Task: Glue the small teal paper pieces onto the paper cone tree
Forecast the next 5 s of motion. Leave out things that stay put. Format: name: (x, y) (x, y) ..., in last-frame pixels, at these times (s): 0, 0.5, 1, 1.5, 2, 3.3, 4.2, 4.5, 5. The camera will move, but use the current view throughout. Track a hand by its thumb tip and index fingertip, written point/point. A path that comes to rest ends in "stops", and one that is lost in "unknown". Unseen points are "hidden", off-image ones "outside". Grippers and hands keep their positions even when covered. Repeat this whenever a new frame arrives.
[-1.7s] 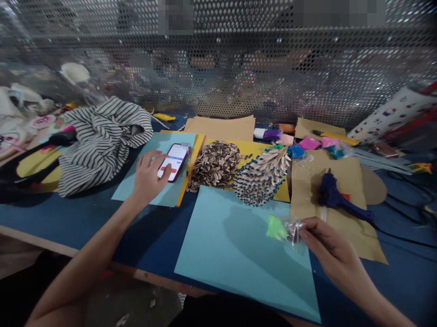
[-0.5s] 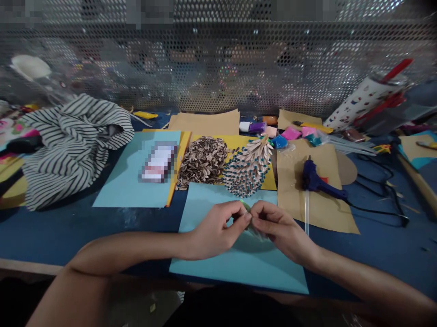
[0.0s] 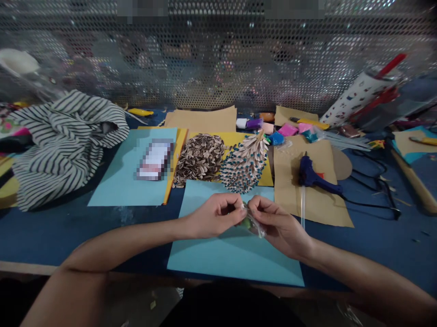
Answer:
small clear bag of neon green material: (251, 221) (246, 206) (252, 248) (252, 251) (243, 216) (257, 212) (249, 236) (250, 237) (254, 236)
left hand: (253, 212)/(235, 217) (248, 221)/(239, 230) (254, 235)/(238, 244) (253, 235)/(237, 242) (243, 237)/(244, 238) (246, 230)/(244, 238) (240, 228)/(238, 231) (239, 230)/(238, 233) (240, 222)/(236, 226)
right hand: (253, 209)/(256, 216) (252, 225)/(258, 236) (253, 235)/(260, 246) (251, 235)/(264, 247) (257, 238)/(260, 252) (256, 234)/(262, 249) (240, 247)/(238, 216) (247, 238)/(238, 219) (250, 232)/(240, 215)

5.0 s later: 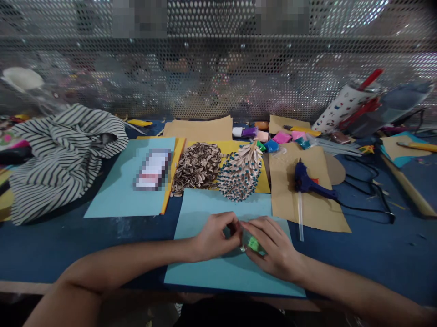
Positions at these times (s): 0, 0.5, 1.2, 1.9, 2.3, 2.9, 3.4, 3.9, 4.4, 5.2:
small clear bag of neon green material: (253, 244) (249, 232) (250, 220) (249, 227) (245, 239) (251, 245) (258, 248) (257, 245) (250, 221) (256, 219)
left hand: (239, 231)/(235, 234) (242, 225)/(237, 221) (238, 209)/(239, 209) (237, 211)/(236, 215) (238, 213)/(234, 219) (244, 219)/(234, 223) (243, 226)/(234, 228) (247, 228)/(238, 230) (235, 211)/(234, 209) (242, 226)/(243, 228)
right hand: (248, 241)/(238, 223) (241, 230)/(243, 223) (241, 224)/(241, 208) (250, 219)/(239, 211) (244, 224)/(241, 220) (252, 227)/(249, 227) (254, 225)/(252, 229) (259, 230)/(254, 228) (255, 218)/(240, 222) (248, 223)/(243, 210)

